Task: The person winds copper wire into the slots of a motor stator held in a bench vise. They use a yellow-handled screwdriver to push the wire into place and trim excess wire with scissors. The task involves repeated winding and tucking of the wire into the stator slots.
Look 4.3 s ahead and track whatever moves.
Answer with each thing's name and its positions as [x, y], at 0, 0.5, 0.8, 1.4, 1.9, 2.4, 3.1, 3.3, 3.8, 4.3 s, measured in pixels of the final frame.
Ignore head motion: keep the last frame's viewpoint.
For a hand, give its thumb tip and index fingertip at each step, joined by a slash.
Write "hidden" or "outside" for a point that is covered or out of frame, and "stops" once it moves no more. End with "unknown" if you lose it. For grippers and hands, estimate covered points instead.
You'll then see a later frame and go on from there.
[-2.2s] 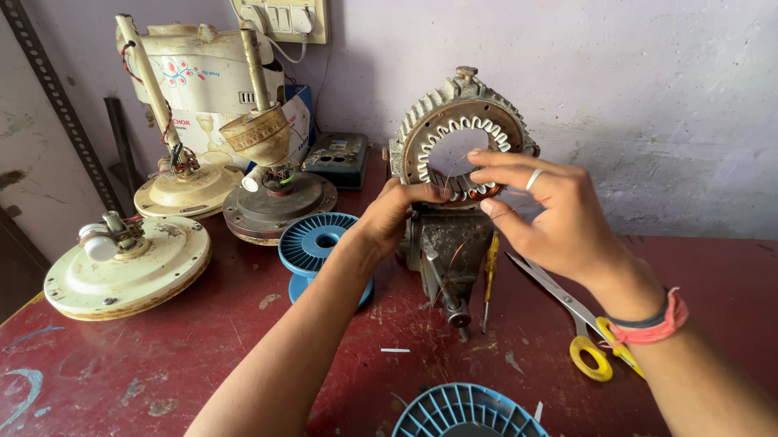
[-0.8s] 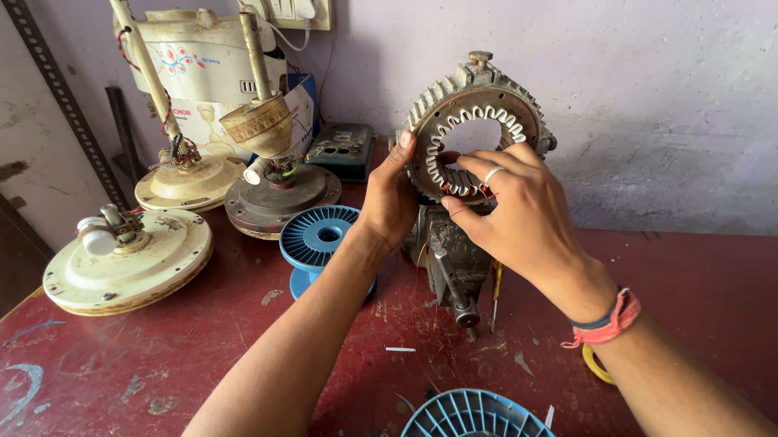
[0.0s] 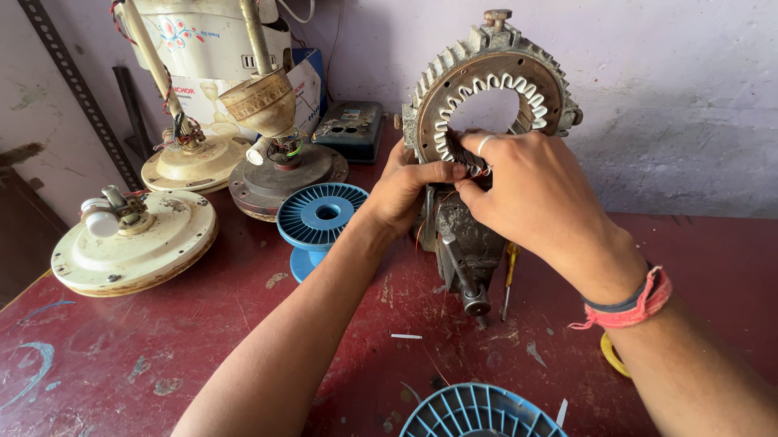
copper wire: [477, 176] [488, 177] [494, 176] [481, 197] [489, 196] [475, 189] [472, 186] [475, 182] [457, 220] [468, 215]
left hand: [454, 171]/[452, 138] [453, 170]/[457, 148] [455, 172]/[459, 148] [457, 172]/[461, 143] [456, 169]/[457, 141] [451, 169]/[456, 149] [448, 169]/[452, 147] [449, 170]/[453, 144] [452, 171]/[460, 156] [450, 170]/[462, 164]
right hand: [465, 181]/[464, 147] [462, 184]/[459, 141] [457, 183]/[461, 147] [481, 149]/[463, 140] [476, 144]/[460, 126] [463, 151]/[458, 116] [459, 150]/[459, 128] [464, 139]/[458, 127] [491, 149]/[492, 138] [490, 154]/[491, 143]

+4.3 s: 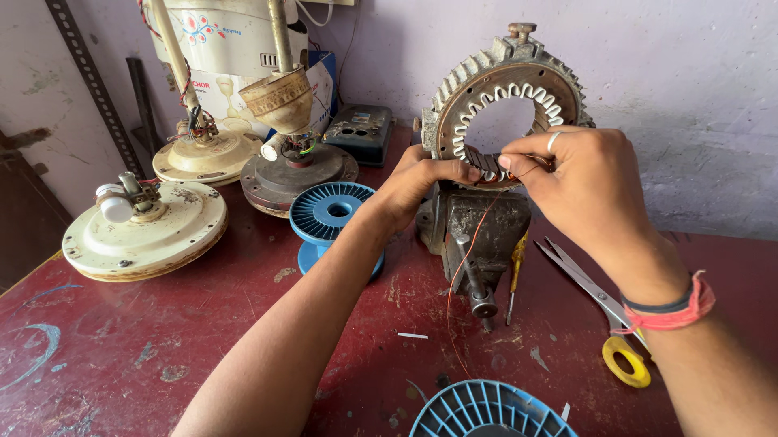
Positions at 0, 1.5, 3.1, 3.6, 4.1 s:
copper wire: [483, 218] [449, 268] [502, 228] [444, 257] [449, 263]
left hand: [466, 176]/[476, 171] [481, 175]/[479, 145] [472, 203]/[473, 172] [468, 171]/[456, 144] [454, 187]/[443, 160]
right hand: [508, 161]/[509, 151] [543, 367]/[537, 328] unknown

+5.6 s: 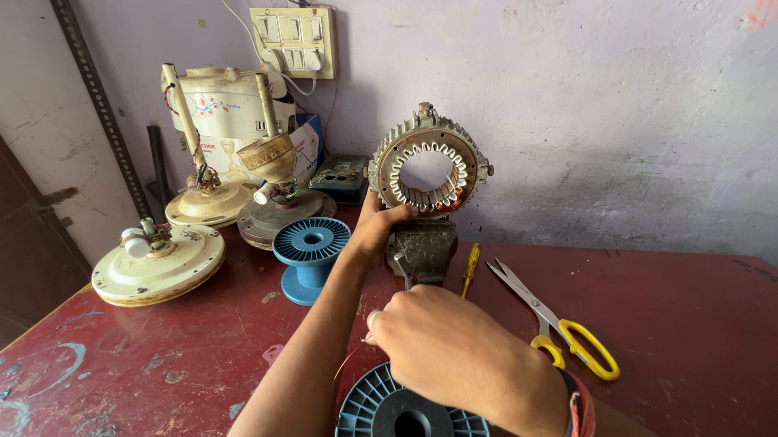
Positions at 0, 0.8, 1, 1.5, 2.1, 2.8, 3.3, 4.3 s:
copper wire: [350, 354] [363, 367] [422, 335] [460, 288] [453, 283] [441, 288] [420, 301] [416, 316]
left hand: [411, 212]/[400, 179] [428, 214]/[413, 181] [421, 215]/[406, 182] [400, 200]/[407, 184] [412, 207]/[400, 183] [412, 199]/[404, 186] [415, 212]/[407, 186] [412, 216]/[408, 181]
right hand: [394, 341]/[400, 347] [385, 359]/[392, 364] [457, 289]/[434, 291] [461, 202]/[453, 167] [455, 204]/[461, 168] [434, 207]/[434, 202] [429, 183]/[433, 183] [412, 178]/[407, 174]

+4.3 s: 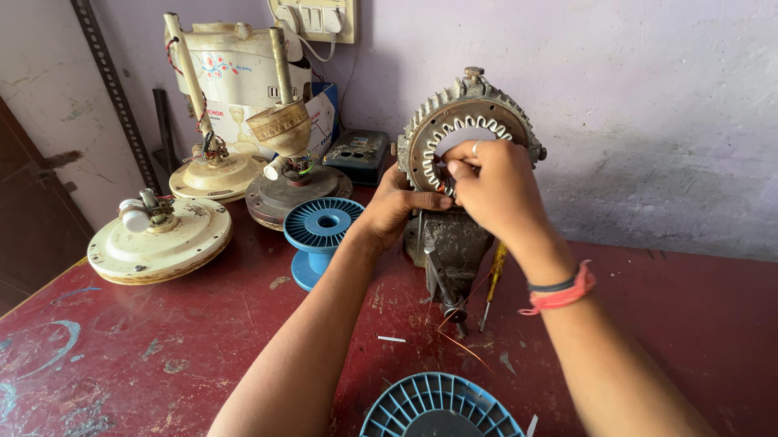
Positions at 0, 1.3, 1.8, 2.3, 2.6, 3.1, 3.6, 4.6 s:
copper wire: [445, 323] [448, 300] [423, 294] [449, 284] [448, 286] [426, 284] [433, 288] [436, 278]
yellow-handled screwdriver: [495, 279] [495, 279] [495, 279] [495, 279] [495, 279] [495, 279] [495, 279] [531, 232]
right hand: [451, 162]/[445, 157] [467, 167]/[456, 155] [456, 158]/[450, 156] [464, 171]/[465, 156] [460, 178]/[460, 162] [453, 190]/[451, 180] [451, 203]/[446, 177] [532, 238]/[536, 249]

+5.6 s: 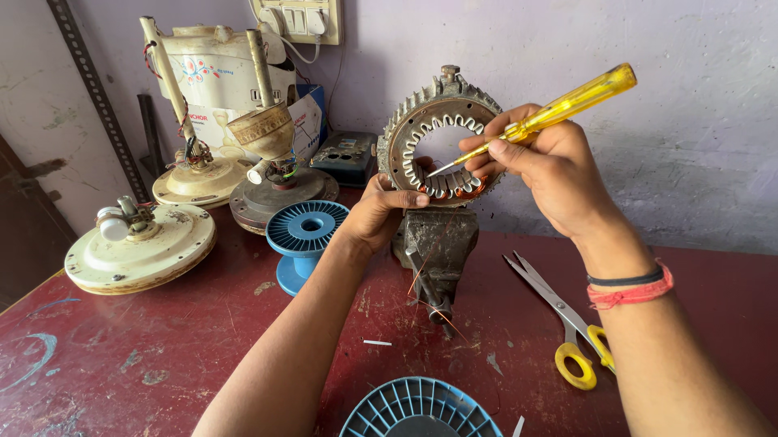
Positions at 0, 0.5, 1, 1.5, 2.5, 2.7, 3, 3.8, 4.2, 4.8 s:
yellow-handled screwdriver: [535, 123] [525, 109] [522, 108] [513, 112] [556, 93] [574, 80] [622, 88] [509, 273] [482, 298] [482, 298]
right hand: [497, 144]/[492, 134] [486, 118]/[498, 121] [491, 115]/[502, 118] [483, 119]/[496, 119] [525, 89]/[533, 93] [553, 81]/[565, 80] [602, 105]/[605, 119] [514, 282]/[524, 281] [507, 221]/[524, 217] [410, 249]/[454, 264]

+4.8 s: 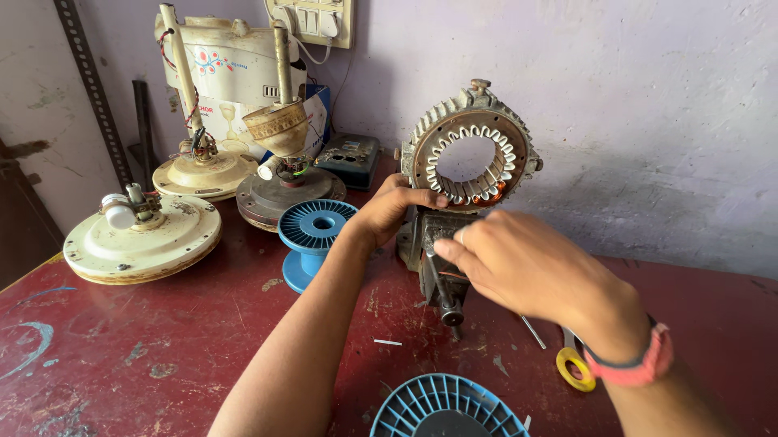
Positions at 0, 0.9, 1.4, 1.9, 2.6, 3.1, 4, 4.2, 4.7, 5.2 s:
copper wire: [447, 272] [480, 254] [523, 363] [515, 359] [487, 279] [471, 247] [458, 326] [471, 267] [466, 387] [412, 361]
right hand: [442, 251]/[480, 267] [526, 416]/[522, 390] outside [535, 342]/[515, 308] [490, 333]/[487, 327] [527, 383]/[488, 351] [457, 264]/[446, 271] [439, 378]/[443, 373] [526, 281]/[472, 271] [448, 319]/[450, 318]

